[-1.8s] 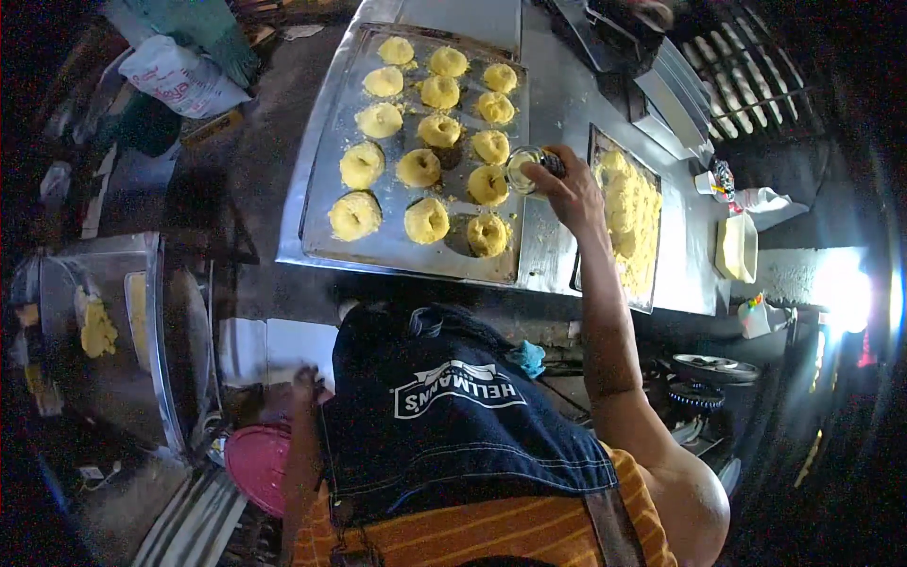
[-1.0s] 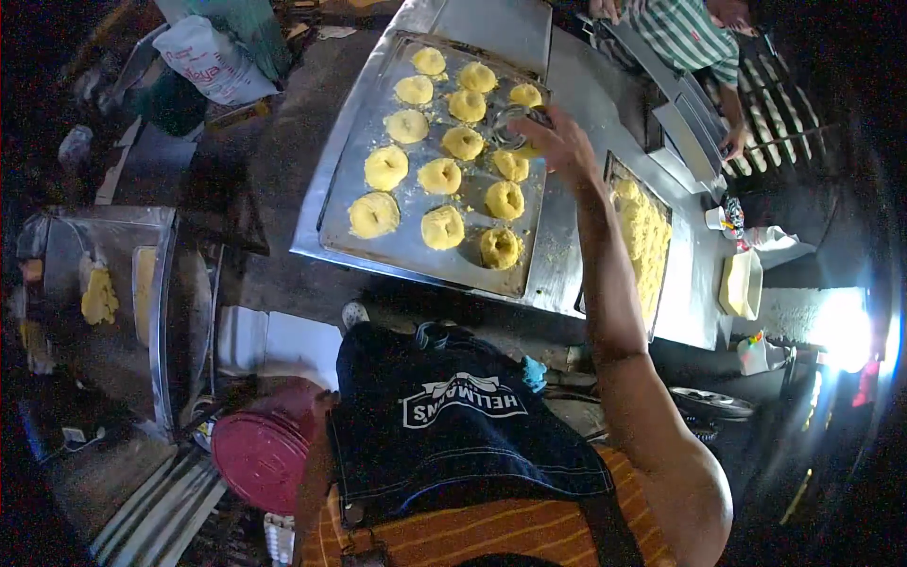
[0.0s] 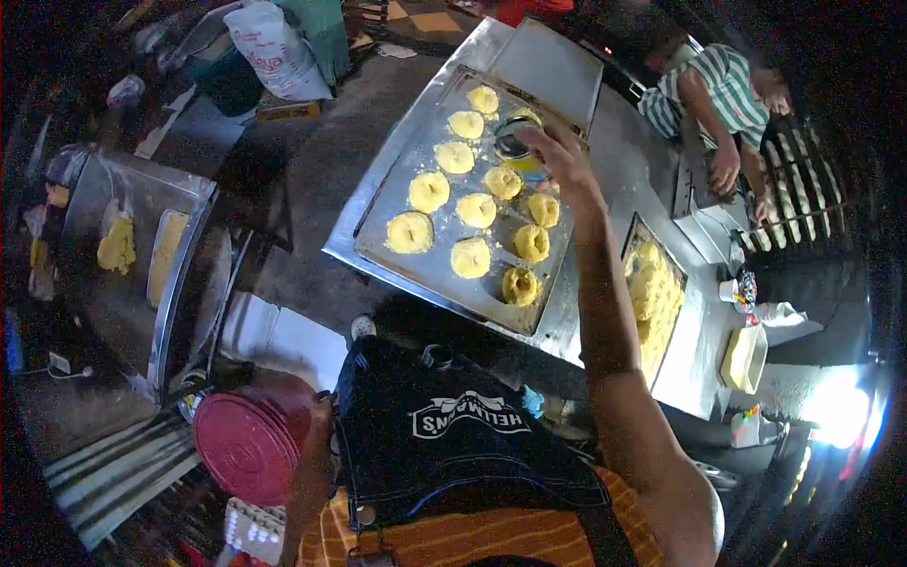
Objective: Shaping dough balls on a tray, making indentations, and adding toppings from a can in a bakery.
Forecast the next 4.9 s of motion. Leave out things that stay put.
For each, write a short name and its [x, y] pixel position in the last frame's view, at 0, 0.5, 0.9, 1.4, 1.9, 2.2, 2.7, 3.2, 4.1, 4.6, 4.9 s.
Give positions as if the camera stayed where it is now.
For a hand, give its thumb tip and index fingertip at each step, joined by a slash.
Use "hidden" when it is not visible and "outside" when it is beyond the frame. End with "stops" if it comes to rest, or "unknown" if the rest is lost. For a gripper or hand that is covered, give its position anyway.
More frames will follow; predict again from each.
yellow and blue tin can: [520, 147] [482, 132] [490, 154] [452, 163] [471, 176] [492, 176] [498, 186] [531, 205] [571, 230] [582, 269] [565, 281]
left hand: [338, 392]/[330, 384] [314, 372]/[309, 368] [310, 362]/[308, 357] [331, 374]/[327, 366] [318, 367]/[316, 363] [314, 350]/[310, 346] [325, 380]/[322, 375] [326, 363]/[322, 358] [332, 361]/[331, 353] [337, 351]/[335, 345] [330, 336]/[328, 332]
right hand: [520, 143]/[515, 128] [466, 128]/[502, 125] [500, 125]/[486, 137] [447, 168]/[477, 144] [470, 157]/[474, 160] [506, 159]/[493, 156] [486, 184]/[516, 168] [554, 183]/[537, 187] [567, 222]/[584, 221] [596, 255]/[588, 256] [560, 278]/[587, 271]

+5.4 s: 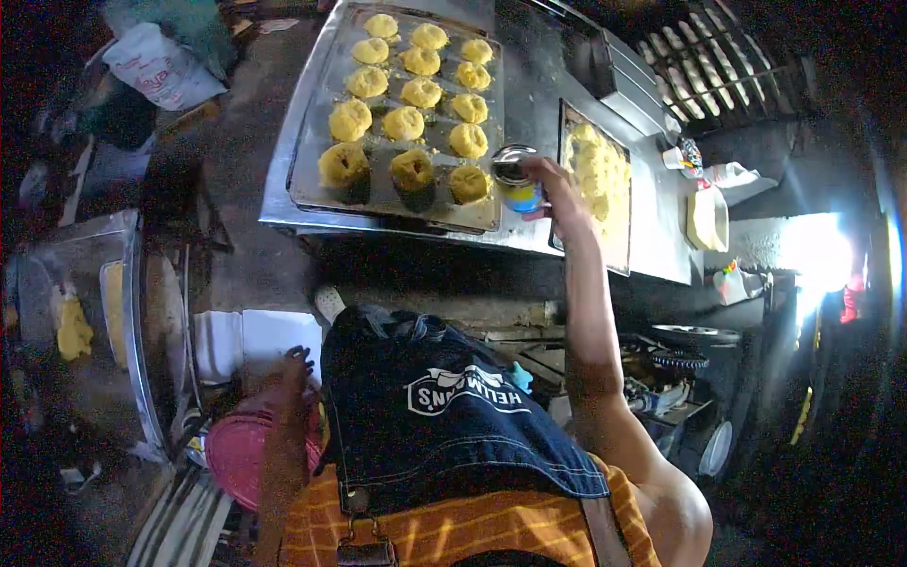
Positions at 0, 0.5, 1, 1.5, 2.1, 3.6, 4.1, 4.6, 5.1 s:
yellow and blue tin can: [517, 179] [473, 147] [449, 140] [451, 143] [364, 126] [438, 157] [554, 174] [545, 185] [545, 185]
metal baking tray of indented dough buns: [407, 111] [407, 111] [407, 111] [407, 111] [407, 111] [407, 111] [407, 111] [380, 123] [432, 121]
left hand: [304, 343]/[302, 339] [308, 344]/[309, 340] [299, 341]/[294, 337] [302, 344]/[296, 339] [305, 353]/[299, 351] [408, 196]/[414, 114] [346, 219]/[326, 182] [277, 223]/[267, 214] [331, 219]/[334, 214]
right hand: [531, 168]/[533, 164] [490, 140]/[483, 137] [454, 141]/[488, 118] [500, 118]/[464, 120] [367, 133]/[405, 97] [489, 134]/[441, 134] [567, 166]/[548, 167] [557, 180]/[567, 192] [531, 164]/[529, 157]

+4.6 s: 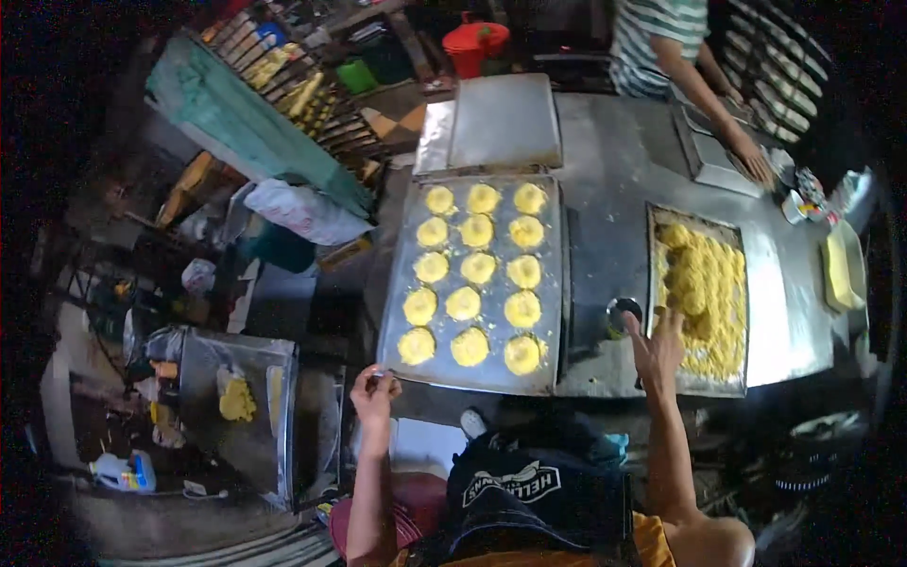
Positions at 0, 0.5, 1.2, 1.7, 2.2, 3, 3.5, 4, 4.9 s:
metal baking tray of indented dough buns: [475, 281] [533, 263] [396, 220] [366, 180] [369, 164] [340, 162] [320, 146] hidden hidden
left hand: [385, 375]/[379, 367] [418, 377]/[422, 372] [283, 301]/[287, 293] [286, 250]/[284, 230] [281, 230]/[286, 218] [278, 244]/[291, 223] [335, 299]/[335, 282] [354, 308]/[363, 303] [300, 277]/[313, 278]
right hand: [630, 315]/[652, 321] [616, 296]/[620, 284] [413, 204]/[408, 222] [358, 156]/[367, 160] [355, 159]/[355, 161] [349, 165]/[353, 162] [302, 181]/[310, 173] [295, 177]/[303, 173] [297, 336]/[307, 343]

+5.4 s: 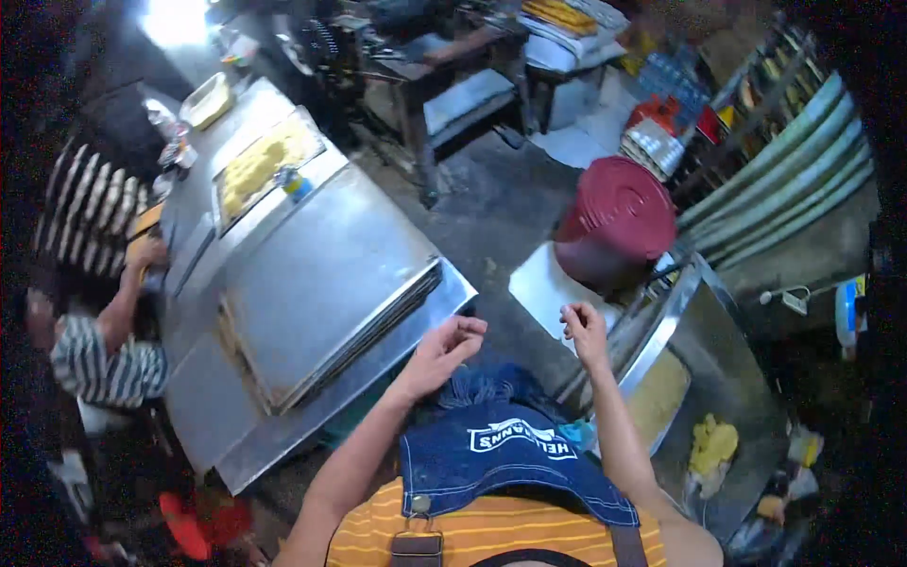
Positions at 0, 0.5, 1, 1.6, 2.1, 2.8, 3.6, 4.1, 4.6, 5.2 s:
yellow dough ball: hidden hidden hidden hidden [273, 161] [273, 157] [283, 332] stops
yellow dough ball: hidden hidden hidden hidden [281, 141] [283, 139] [264, 298] stops
yellow dough ball: hidden hidden hidden hidden hidden hidden hidden [259, 166] [265, 168] [290, 285]
yellow dough ball: hidden hidden hidden hidden hidden hidden hidden [269, 147] [275, 138] [245, 273]
left hand: [475, 351]/[479, 337] [527, 196]/[527, 193] [464, 142]/[458, 139] [338, 120]/[326, 121] [290, 156]/[270, 171] [284, 156]/[270, 168] [295, 324]/[278, 347] [276, 173]/[255, 181] [275, 164]/[261, 177] [304, 278]/[286, 297]
right hand: [559, 318]/[558, 321] [576, 229]/[577, 234] [495, 116]/[493, 108] [360, 117]/[349, 112] [295, 143]/[275, 145] [290, 142]/[278, 144] [273, 297]/[256, 298] [280, 151]/[258, 149] [275, 139]/[271, 140] [253, 276]/[242, 278]

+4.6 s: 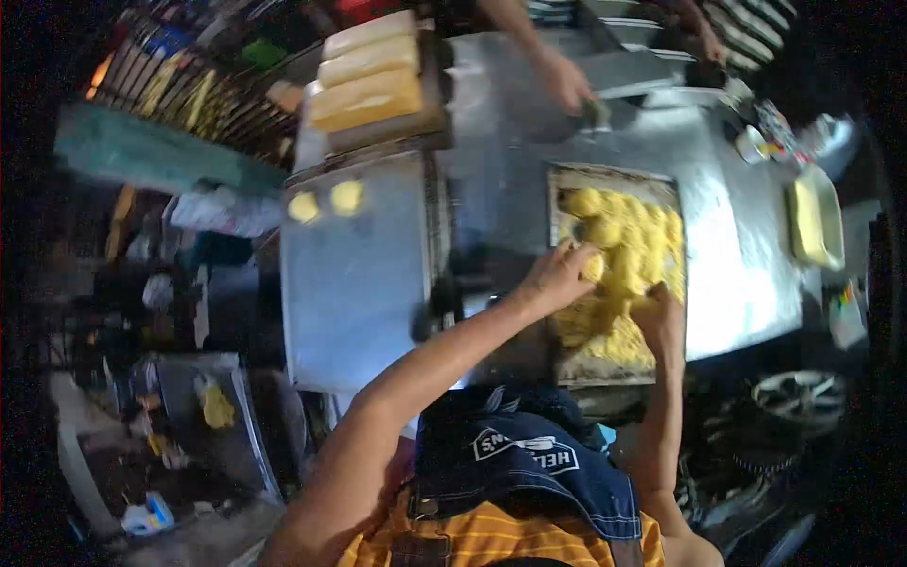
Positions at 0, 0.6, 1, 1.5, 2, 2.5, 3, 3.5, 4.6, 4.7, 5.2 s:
yellow dough ball: [591, 265] [348, 236] [341, 239] stops
yellow dough ball: [642, 306] [392, 178] stops
yellow dough ball: [584, 203] [584, 203] [584, 203] [593, 212] [336, 245] [302, 243] stops
yellow dough ball: hidden hidden hidden [677, 256] [428, 227] [389, 222] stops
yellow dough ball: hidden hidden hidden hidden hidden hidden [599, 230] [529, 263] [305, 292] stops
yellow dough ball: hidden hidden hidden hidden hidden hidden [639, 269] [613, 282] [350, 280] stops
yellow dough ball: hidden hidden hidden hidden hidden hidden hidden hidden [656, 228] [652, 222] [682, 251]
left hand: [590, 284]/[588, 248] [354, 254]/[341, 224] [430, 242]/[407, 201] [584, 220]/[591, 193] [351, 256]/[337, 231] [313, 251]/[283, 229] [593, 253]/[610, 219] [525, 284]/[524, 243] [524, 262]/[523, 213] [578, 239]/[587, 192] [594, 238]/[591, 201]
right hand: [639, 305]/[650, 296] [391, 185]/[403, 165] [629, 208]/[628, 172] [671, 245]/[683, 240] [427, 242]/[437, 214] [483, 235]/[500, 211] [639, 288]/[643, 257] [602, 290]/[620, 269] [650, 238]/[663, 205] [647, 232]/[655, 195] [673, 248]/[685, 237]

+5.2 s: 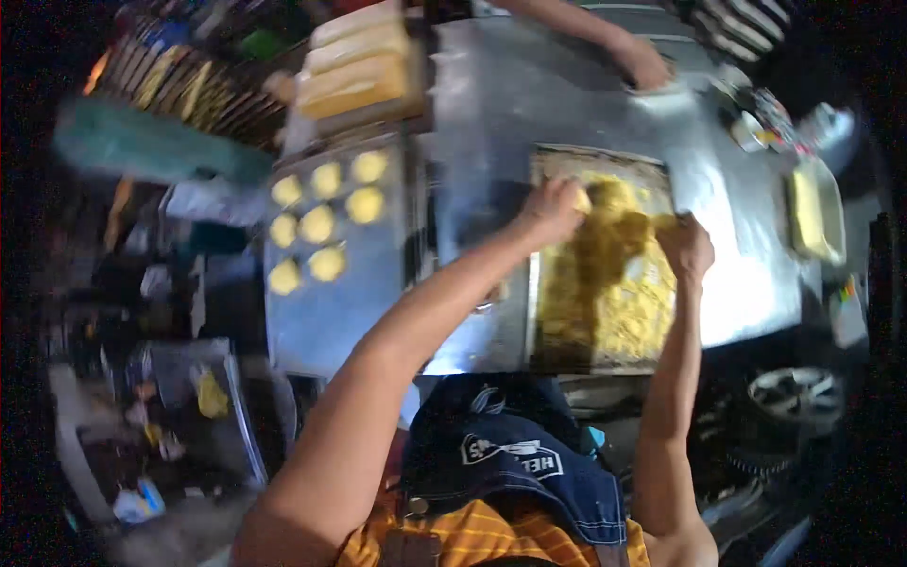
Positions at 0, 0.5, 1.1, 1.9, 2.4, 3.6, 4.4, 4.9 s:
yellow dough ball: [578, 201] [320, 308] [305, 320] stops
yellow dough ball: [666, 230] [368, 259] [353, 257] stops
yellow dough ball: hidden hidden hidden [588, 185] [279, 318] [265, 330] [265, 330] [256, 332]
yellow dough ball: hidden hidden [611, 260] [651, 261] [376, 301] [346, 309] stops
yellow dough ball: hidden hidden hidden hidden hidden hidden [379, 332] [331, 349]
left hand: [571, 218]/[567, 180] [332, 319]/[314, 285] [404, 313]/[379, 270] [583, 200]/[591, 171] [295, 328]/[281, 305] [614, 256]/[602, 256] [314, 353]/[296, 333] [276, 338]/[256, 319]
right hand: [657, 227]/[671, 216] [378, 264]/[396, 235] [601, 252]/[614, 233] [640, 272]/[658, 254] [382, 311]/[401, 279] [607, 211]/[617, 205] [372, 340]/[386, 317] [319, 326]/[335, 299]

